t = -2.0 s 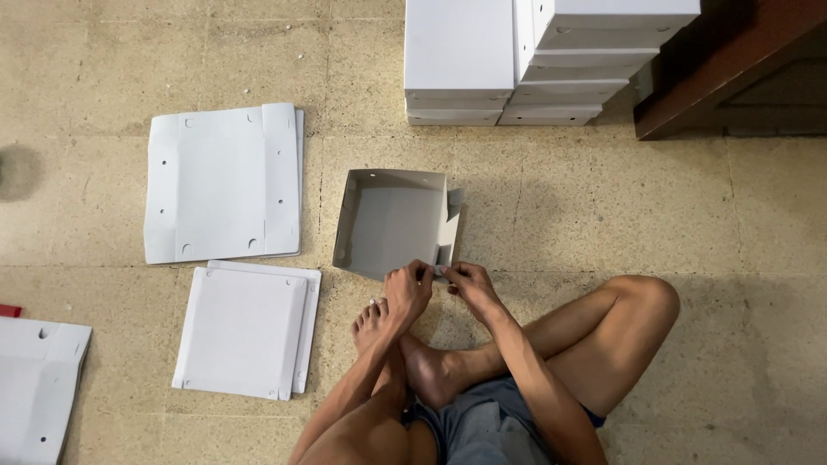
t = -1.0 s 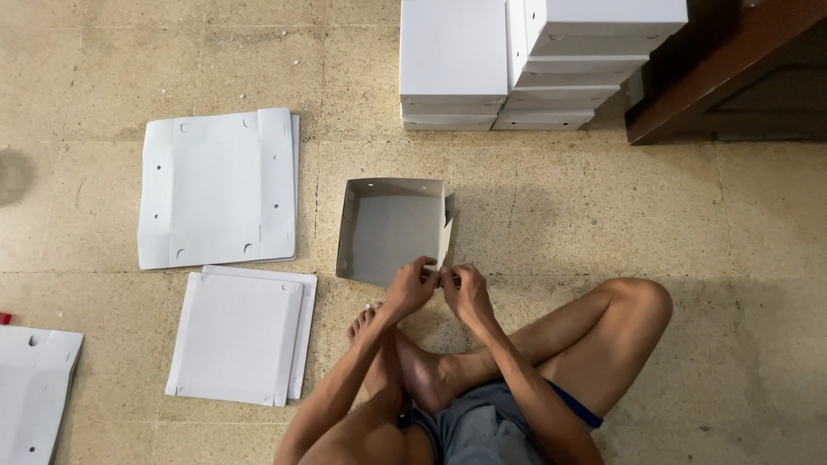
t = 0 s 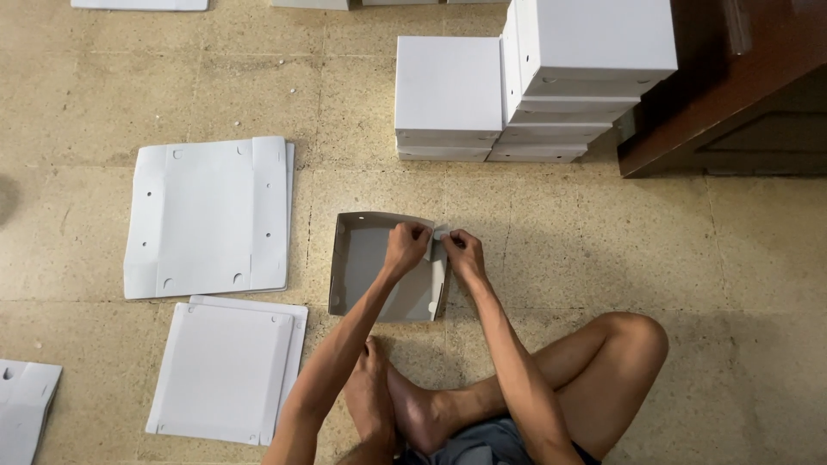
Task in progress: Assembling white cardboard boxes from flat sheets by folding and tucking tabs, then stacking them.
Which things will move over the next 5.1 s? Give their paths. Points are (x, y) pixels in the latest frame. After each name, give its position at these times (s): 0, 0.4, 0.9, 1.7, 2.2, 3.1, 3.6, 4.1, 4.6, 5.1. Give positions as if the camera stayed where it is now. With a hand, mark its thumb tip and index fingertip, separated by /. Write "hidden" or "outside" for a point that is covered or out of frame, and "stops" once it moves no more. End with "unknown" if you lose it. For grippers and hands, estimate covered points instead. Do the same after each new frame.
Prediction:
deep white cardboard box with grey interior: (388, 266) (386, 268) (385, 271) (383, 272) (386, 276) (392, 279) (404, 284) (418, 286) (415, 290) (411, 287)
left hand: (426, 233)/(428, 239) (426, 235)/(428, 244) (426, 238)/(429, 243) (431, 242)/(432, 245) (435, 247)/(435, 240) (455, 291)/(456, 290) (456, 313)/(459, 310) (456, 329)/(463, 331) (455, 336)/(457, 339) (406, 312)/(402, 291)

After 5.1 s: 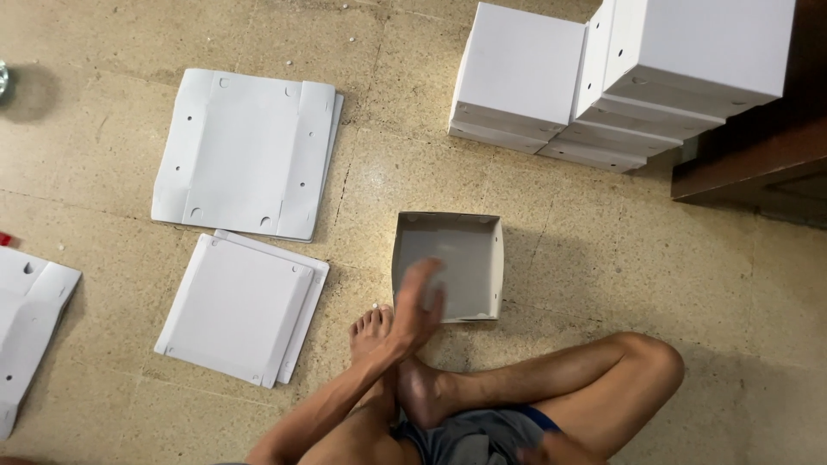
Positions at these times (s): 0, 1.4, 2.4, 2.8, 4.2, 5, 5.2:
deep white cardboard box with grey interior: (448, 266) (466, 218) (466, 208) (472, 212) (464, 215) stops
left hand: (438, 290)/(439, 268) (415, 243)/(389, 214) (430, 248)/(418, 218) (427, 190)/(413, 167) (424, 251)/(412, 218) (419, 238)/(409, 235) (410, 240)/(412, 245)
right hand: (516, 433)/(526, 440) (449, 300)/(478, 270) (489, 259)/(507, 236) (527, 211)/(547, 191) (489, 269)/(506, 235) (503, 256)/(507, 256) (505, 261)/(501, 277)

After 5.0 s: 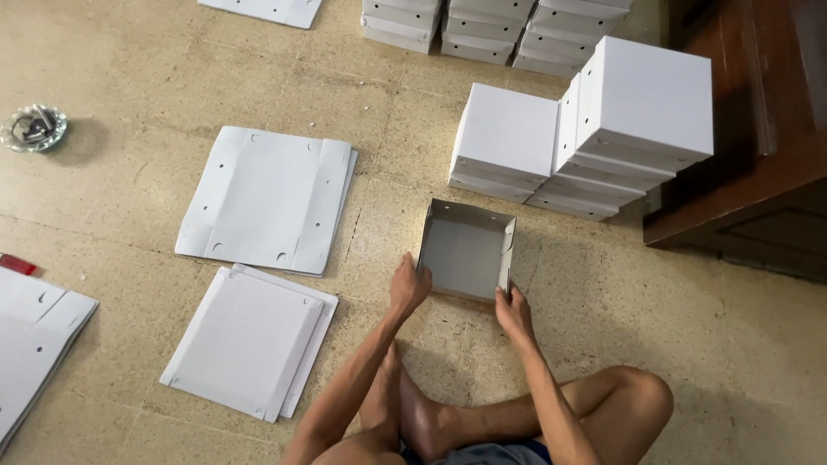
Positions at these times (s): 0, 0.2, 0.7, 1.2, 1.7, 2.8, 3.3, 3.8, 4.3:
deep white cardboard box with grey interior: (465, 251) (465, 253) (465, 246) (345, 197) (309, 181) (303, 185) stops
white cardboard lid sheet with grey underside: (243, 342) (243, 342) (243, 342) (243, 342) (243, 342) (244, 339) (241, 340) (173, 345) (99, 313)
left hand: (425, 268)/(415, 266) (416, 272)/(418, 277) (411, 269)/(413, 275) (304, 232)/(308, 237) (265, 207)/(267, 209) (299, 317)/(287, 291) (306, 330)/(284, 300) (173, 321)/(169, 305) (0, 335)/(19, 340)
right hand: (501, 284)/(505, 287) (503, 291)/(499, 306) (503, 287)/(497, 302) (385, 233)/(386, 247) (352, 203)/(358, 219) (318, 311)/(316, 301) (298, 297)/(302, 296) (293, 308)/(288, 298) (296, 306)/(293, 294)

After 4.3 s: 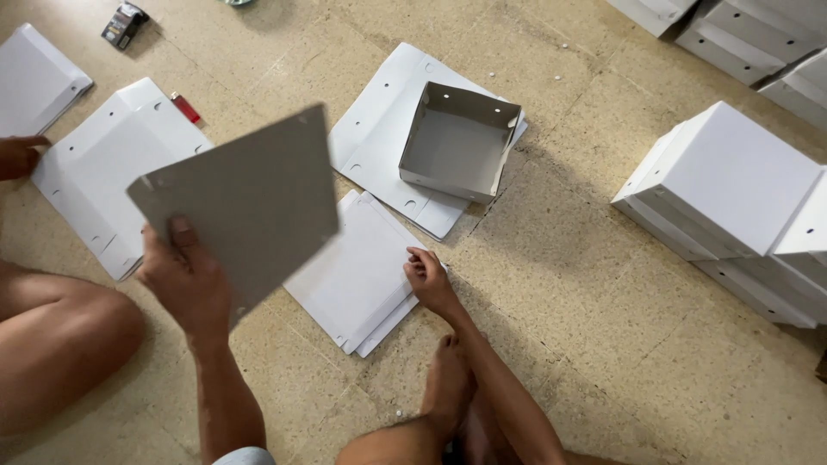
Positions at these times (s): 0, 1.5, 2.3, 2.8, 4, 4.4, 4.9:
white cardboard lid sheet with grey underside: (246, 207) (576, 335) (584, 321) (580, 315) (559, 329) stops
left hand: (178, 218)/(189, 224) (571, 283)/(563, 257) (580, 267)/(572, 274) (577, 258)/(566, 251) (570, 259)/(563, 262) (565, 265)/(563, 268) (556, 266)/(559, 263)
right hand: (410, 266)/(409, 250) (639, 367)/(650, 349) (647, 338)/(635, 339) (643, 325)/(635, 331) (641, 312)/(636, 320) (636, 313)/(634, 323) (637, 320)/(629, 317)

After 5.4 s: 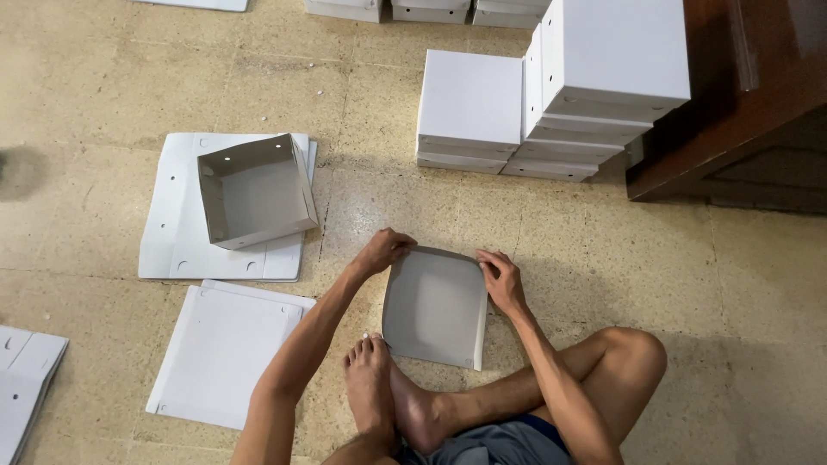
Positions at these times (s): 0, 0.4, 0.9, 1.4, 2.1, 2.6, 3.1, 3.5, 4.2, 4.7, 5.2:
white cardboard lid sheet with grey underside: (435, 306) (435, 308) (453, 246) (450, 264) (460, 253) (447, 261) (446, 265) (449, 264) (450, 262) stops
left hand: (406, 251)/(415, 243) (413, 250)/(413, 250) (389, 242)/(384, 230) (394, 261)/(383, 251) (413, 296)/(405, 295) (391, 288)/(407, 276) (396, 304)/(396, 301) (402, 292)/(395, 292) (406, 289)/(399, 289) (406, 291)/(401, 290) (400, 287)/(397, 286)
right hand: (483, 262)/(473, 253) (481, 261)/(470, 258) (512, 255)/(513, 247) (499, 300)/(501, 287) (478, 307)/(503, 280) (503, 309)/(486, 287) (498, 315)/(489, 297) (492, 321)/(483, 311) (496, 317)/(488, 313) (493, 319)/(491, 315) (491, 320)/(484, 315)

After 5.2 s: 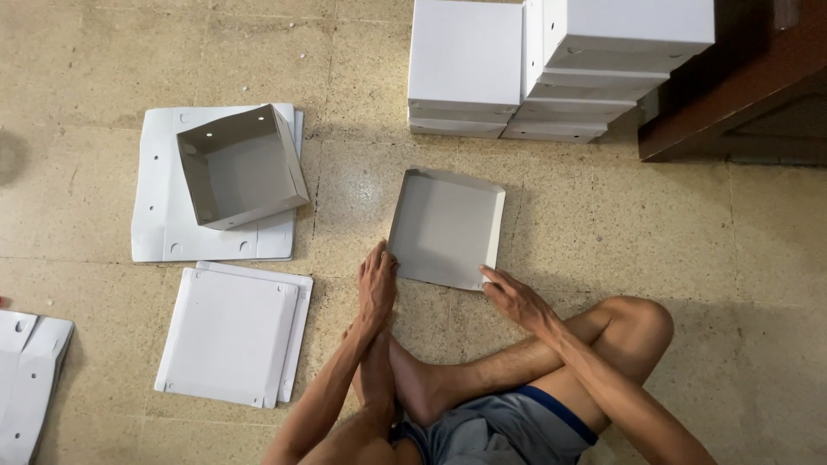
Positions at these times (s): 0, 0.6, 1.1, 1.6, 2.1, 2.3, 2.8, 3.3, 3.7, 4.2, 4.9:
white cardboard lid sheet with grey underside: (446, 230) (446, 224) (443, 218) (436, 218) (427, 222) (428, 221) (429, 222) (430, 222) (432, 220) stops
left hand: (397, 264)/(394, 263) (429, 274)/(428, 258) (462, 279)/(468, 283) (464, 280)/(466, 281) (462, 283)/(461, 281) (462, 284)/(461, 280) (461, 284)/(467, 279) (394, 274)/(375, 251) (387, 256)/(380, 257) (388, 264)/(385, 264) (402, 271)/(400, 268)
right hand: (492, 294)/(485, 289) (488, 286)/(488, 283) (482, 282)/(478, 274) (478, 273)/(477, 270) (474, 268)/(473, 258) (475, 265)/(478, 255) (478, 260)/(483, 261) (482, 259)/(485, 259) (482, 260)/(485, 260) (484, 265)/(485, 264) (472, 271)/(489, 247)

